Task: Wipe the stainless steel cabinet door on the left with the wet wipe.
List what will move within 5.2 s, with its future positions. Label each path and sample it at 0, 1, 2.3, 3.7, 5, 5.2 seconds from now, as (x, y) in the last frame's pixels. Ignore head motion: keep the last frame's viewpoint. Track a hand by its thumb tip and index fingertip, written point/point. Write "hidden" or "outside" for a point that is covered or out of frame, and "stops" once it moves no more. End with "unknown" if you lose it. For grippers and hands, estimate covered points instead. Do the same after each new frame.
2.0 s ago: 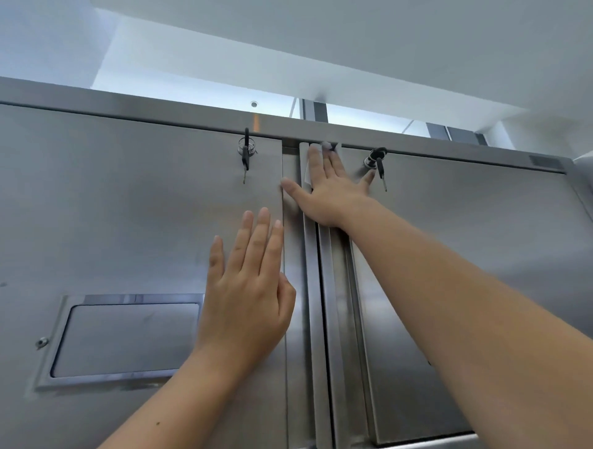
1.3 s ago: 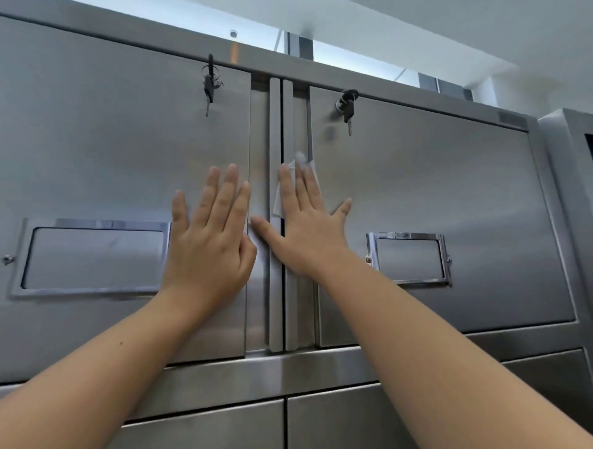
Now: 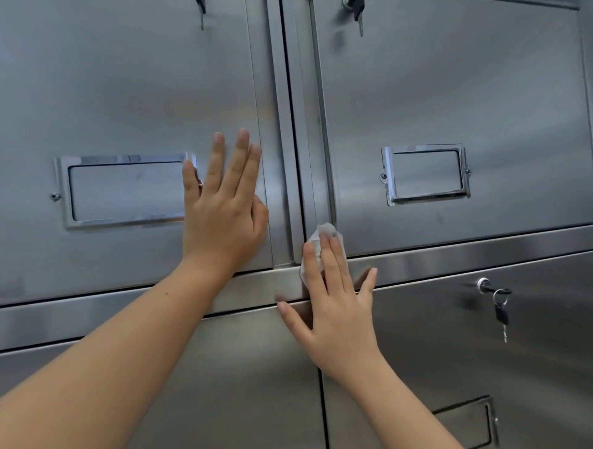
white wet wipe: (323, 246) (302, 228) (288, 202) (270, 14) (270, 31) (274, 67)
left hand: (250, 191)/(249, 140) (244, 190)/(241, 141) (211, 167)/(208, 121) (210, 164)/(207, 126) (213, 166)/(207, 125) (211, 166)/(200, 118)
right hand: (281, 295)/(309, 241) (252, 281)/(277, 225) (235, 252)/(258, 195) (211, 62)/outside (217, 74)/(235, 14) (226, 110)/(240, 52)

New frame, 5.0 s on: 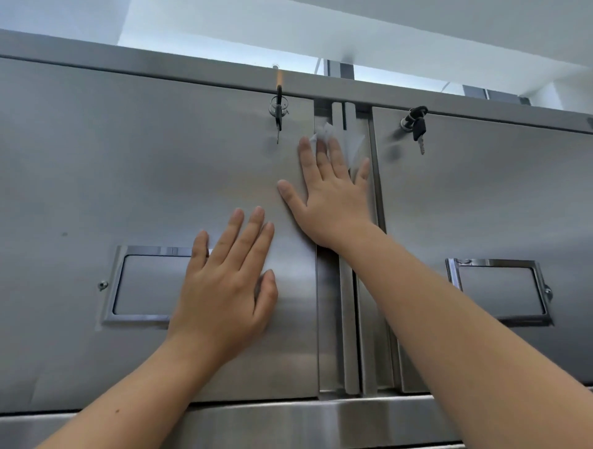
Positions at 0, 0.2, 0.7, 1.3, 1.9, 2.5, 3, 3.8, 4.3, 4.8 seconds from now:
white wet wipe: (335, 146) (337, 176) (342, 233) (348, 340) (361, 317) (358, 304) (353, 227) (347, 136) (346, 119) (348, 107)
left hand: (267, 266)/(265, 223) (265, 266)/(261, 217) (265, 293)/(264, 237) (274, 317)/(276, 261) (273, 323)/(275, 267) (275, 321)/(274, 264) (285, 269)/(283, 220) (281, 270)/(280, 223) (281, 269)/(281, 219) (279, 268)/(279, 216)
right hand: (282, 178)/(305, 131) (285, 210)/(306, 161) (285, 271)/(310, 219) (278, 405)/(313, 329) (302, 376)/(342, 308) (298, 376)/(339, 300) (295, 298)/(334, 224) (294, 192)/(328, 130) (293, 170)/(328, 116) (295, 152)/(330, 101)

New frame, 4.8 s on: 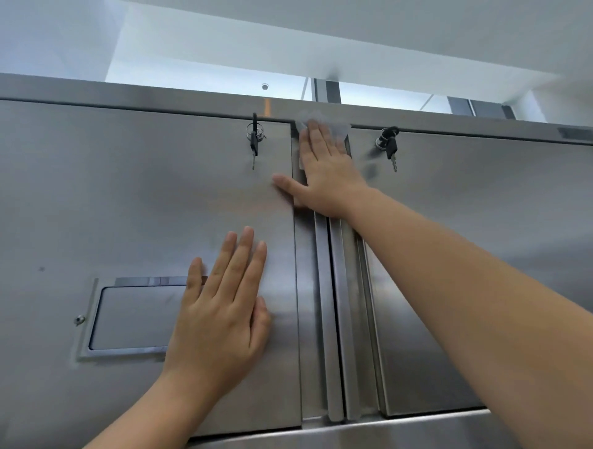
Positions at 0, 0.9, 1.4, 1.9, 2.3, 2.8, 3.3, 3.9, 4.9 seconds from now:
white wet wipe: (322, 131) (330, 230) (338, 320) (341, 370) (350, 414) outside outside outside hidden
left hand: (258, 293)/(257, 240) (255, 294)/(252, 241) (271, 352)/(270, 290) (290, 407)/(278, 335) outside/(286, 381) outside outside unknown
right hand: (273, 176)/(306, 125) (276, 292)/(315, 227) (277, 414)/(315, 321) outside/(321, 373) outside/(321, 424) outside outside unknown

